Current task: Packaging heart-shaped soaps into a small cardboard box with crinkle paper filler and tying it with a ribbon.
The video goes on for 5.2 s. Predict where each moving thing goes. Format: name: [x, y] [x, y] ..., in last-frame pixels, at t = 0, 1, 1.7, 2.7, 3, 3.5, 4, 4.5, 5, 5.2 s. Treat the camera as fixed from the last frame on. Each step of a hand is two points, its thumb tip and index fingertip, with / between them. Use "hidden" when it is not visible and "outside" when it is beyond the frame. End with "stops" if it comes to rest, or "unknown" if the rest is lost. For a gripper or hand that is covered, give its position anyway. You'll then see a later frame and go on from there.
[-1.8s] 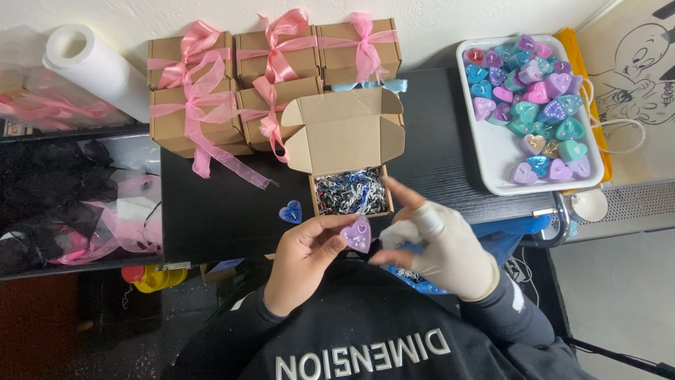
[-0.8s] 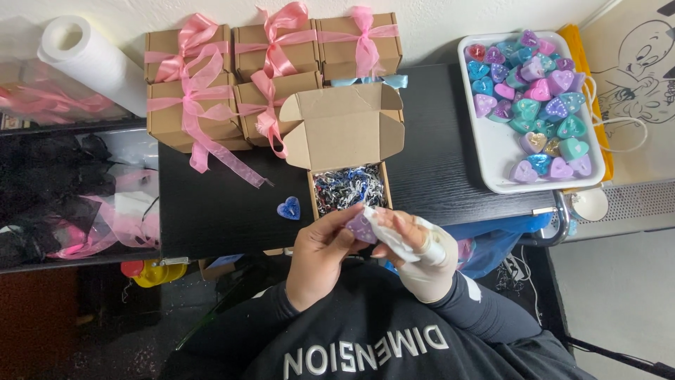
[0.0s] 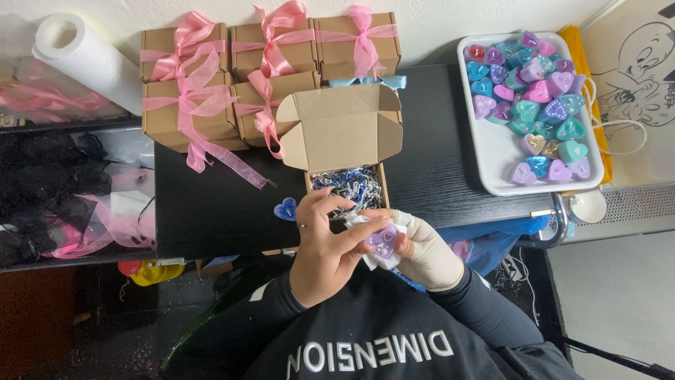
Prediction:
purple heart-shaped soap: [382, 242] [323, 232] [275, 226] [273, 215] stops
crumpled white wipe: [371, 239] [433, 174] [460, 147] [457, 165] stops
black organza pouch: hidden hidden hidden hidden hidden [102, 210] [107, 195] [118, 208] [257, 199] [280, 211]
left hand: [371, 241]/[380, 221] [344, 253]/[323, 218] [292, 238]/[269, 219] [112, 206]/[107, 201] [134, 192]/[119, 183] [97, 185]/[83, 196] [82, 178]/[89, 166] [90, 180]/[80, 170] [235, 192]/[230, 186] [266, 208]/[261, 200]
right hand: [403, 238]/[367, 210] [435, 189]/[447, 176] [447, 169]/[455, 154] [385, 200]/[383, 199] [387, 198]/[384, 196] [384, 199]/[381, 196] [382, 199]/[380, 197] [387, 206]/[391, 202] [345, 228]/[353, 217] [309, 232]/[314, 184]

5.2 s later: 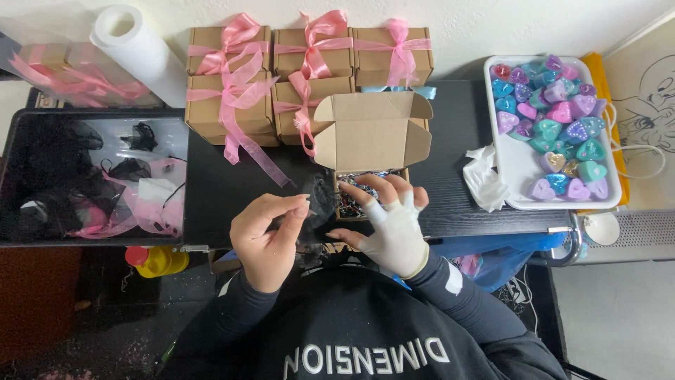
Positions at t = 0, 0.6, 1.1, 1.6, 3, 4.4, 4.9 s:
purple heart-shaped soap: [302, 213] [302, 213] [302, 213] [302, 213] [302, 213] hidden [319, 209]
black organza pouch: [315, 208] [354, 196] [239, 217] [161, 195] [352, 286] [268, 254] [277, 241]
left hand: [302, 204]/[299, 196] [281, 229]/[276, 189] [218, 184]/[227, 185] [127, 173]/[135, 168] [338, 290]/[333, 269] [289, 274]/[281, 241] [291, 255]/[285, 226]
right hand: [336, 232]/[347, 186] [364, 199]/[360, 190] [374, 225]/[372, 191] [394, 209]/[393, 190] [361, 280]/[367, 267] [319, 228]/[286, 209] [315, 235]/[303, 197]

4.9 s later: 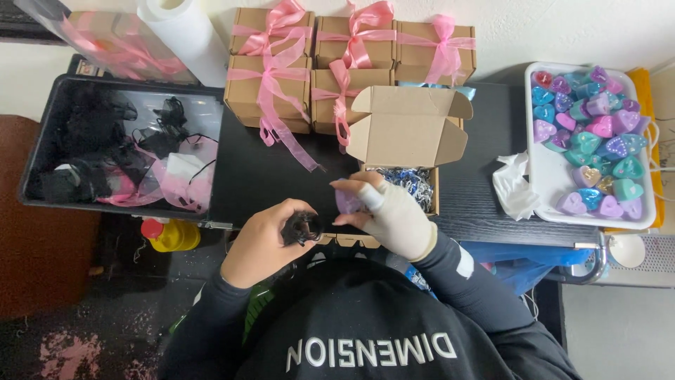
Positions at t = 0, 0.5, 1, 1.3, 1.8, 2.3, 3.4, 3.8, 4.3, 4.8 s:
purple heart-shaped soap: [347, 201] [403, 237] [387, 233] [379, 223] [386, 215] [385, 222] [386, 221] [384, 227] [399, 215] [397, 172]
black organza pouch: [302, 228] [375, 243] [387, 233] [380, 224] [397, 215] [397, 216] [388, 216] [394, 224] [402, 220] [402, 172]
left hand: [314, 243]/[311, 215] [382, 256]/[381, 229] [390, 248]/[387, 218] [388, 233]/[385, 204] [398, 227]/[386, 198] [392, 216]/[384, 201] [377, 217]/[369, 197] [394, 245]/[385, 210] [402, 233]/[397, 206] [380, 225]/[358, 184]
right hand: [341, 226]/[333, 187] [390, 266]/[398, 222] [378, 256]/[386, 216] [385, 233]/[396, 226] [416, 212]/[419, 206] [420, 216]/[426, 211] [394, 219]/[407, 210] [405, 224]/[403, 215] [413, 222]/[407, 210] [403, 170]/[408, 158]

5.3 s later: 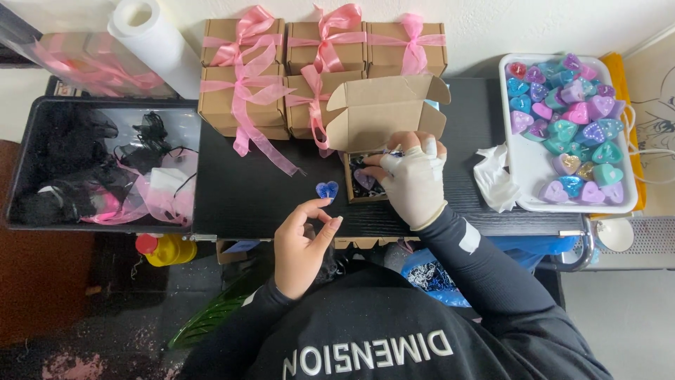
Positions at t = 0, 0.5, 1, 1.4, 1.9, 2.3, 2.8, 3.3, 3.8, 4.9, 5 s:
blue heart-shaped soap: [326, 190] [327, 194] [326, 198] [384, 244] [391, 283] [368, 270] [371, 247] [385, 253] [398, 242] hidden hidden
black organza pouch: [331, 264] hidden hidden hidden [350, 230] [350, 223] [348, 218] [371, 234] [386, 240] [378, 229] [377, 228]
left hand: [338, 223]/[328, 202] [331, 211]/[323, 191] [338, 211]/[321, 184] [385, 263]/[385, 219] [320, 180]/[320, 173] [320, 179]/[314, 175] [313, 185]/[312, 181] [382, 267]/[361, 189] [382, 262]/[385, 195] [379, 241]/[377, 187] [377, 237]/[379, 189]
right hand: [366, 174]/[372, 159] [371, 188]/[369, 166] [390, 190]/[396, 151] [391, 261]/[375, 198] [392, 305]/[376, 268] [363, 293]/[352, 258] [360, 272]/[359, 232] [377, 281]/[371, 237] [389, 266]/[391, 223] [376, 241]/[383, 236] [378, 235]/[382, 231]

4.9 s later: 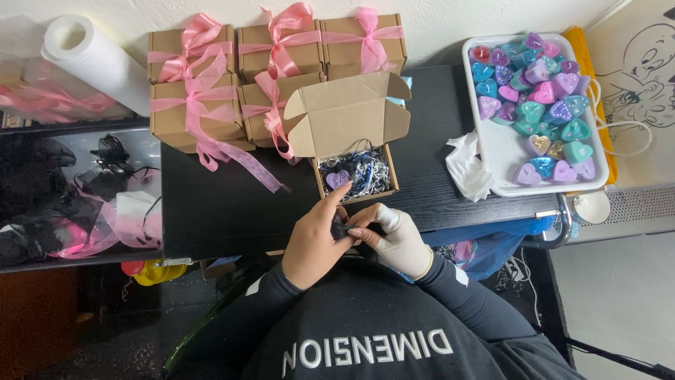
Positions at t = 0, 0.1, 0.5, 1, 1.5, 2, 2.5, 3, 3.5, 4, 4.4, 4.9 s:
blue heart-shaped soap: hidden hidden [342, 226] [349, 217] [352, 218] [352, 221] [353, 222] [352, 221] [356, 225] [354, 222] [362, 221] [374, 242]
black organza pouch: [346, 229] [346, 227] [356, 216] [362, 213] [361, 213] [358, 213] [355, 215] [355, 218] [360, 221] [358, 217] [369, 215] [374, 225]
left hand: [356, 237]/[347, 183] [355, 233]/[350, 185] [360, 232]/[352, 202] [362, 228]/[346, 198] [349, 212]/[348, 200] [338, 198]/[338, 186] [342, 201]/[344, 192] [341, 207]/[346, 200] [355, 212]/[360, 208] [354, 197]/[358, 196] [368, 236]/[363, 196] [377, 250]/[375, 213]
right hand: [354, 237]/[360, 232] [356, 231]/[360, 226] [368, 221]/[366, 200] [390, 217]/[391, 208] [375, 218]/[381, 193] [385, 218]/[389, 197] [359, 218]/[365, 206] [368, 221]/[373, 212] [368, 237]/[371, 193] [367, 219]/[371, 208] [387, 209]/[385, 207] [388, 210]/[385, 207]

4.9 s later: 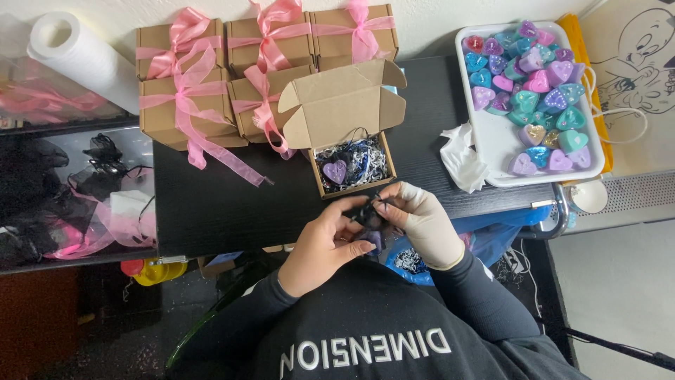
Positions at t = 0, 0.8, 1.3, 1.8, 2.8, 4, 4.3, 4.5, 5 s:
purple heart-shaped soap: [334, 171] [334, 171] [334, 171] [334, 171] [334, 171] [354, 209] [350, 203] [347, 203] [348, 214]
blue heart-shaped soap: [369, 241] [361, 217] [367, 153] [359, 158] [368, 169] [381, 199] [376, 191] [373, 193] [377, 209]
black organza pouch: [341, 165] [341, 165] [341, 165] [341, 165] [341, 165] [356, 205] [351, 199] [349, 199] [349, 211]
black organza pouch: [368, 224] [368, 218] [367, 153] [360, 157] [368, 169] [382, 198] [377, 190] [375, 192] [378, 208]
small cardboard box with crinkle paper: [351, 164] [351, 164] [351, 164] [351, 164] [358, 177] [372, 206] [368, 198] [368, 201] [369, 217]
left hand: [372, 248]/[369, 212] [362, 227]/[352, 195] [334, 214]/[327, 196] [336, 214]/[333, 202] [333, 197]/[318, 158] [357, 239]/[312, 169] [354, 232]/[292, 165] [350, 232]/[326, 172] [344, 243]/[333, 184]
right hand: [382, 208]/[379, 205] [362, 231]/[366, 206] [366, 160]/[366, 141] [359, 161]/[359, 141] [364, 186]/[364, 162] [420, 205]/[440, 168] [417, 207]/[453, 147] [389, 227]/[411, 165] [381, 263]/[412, 190]

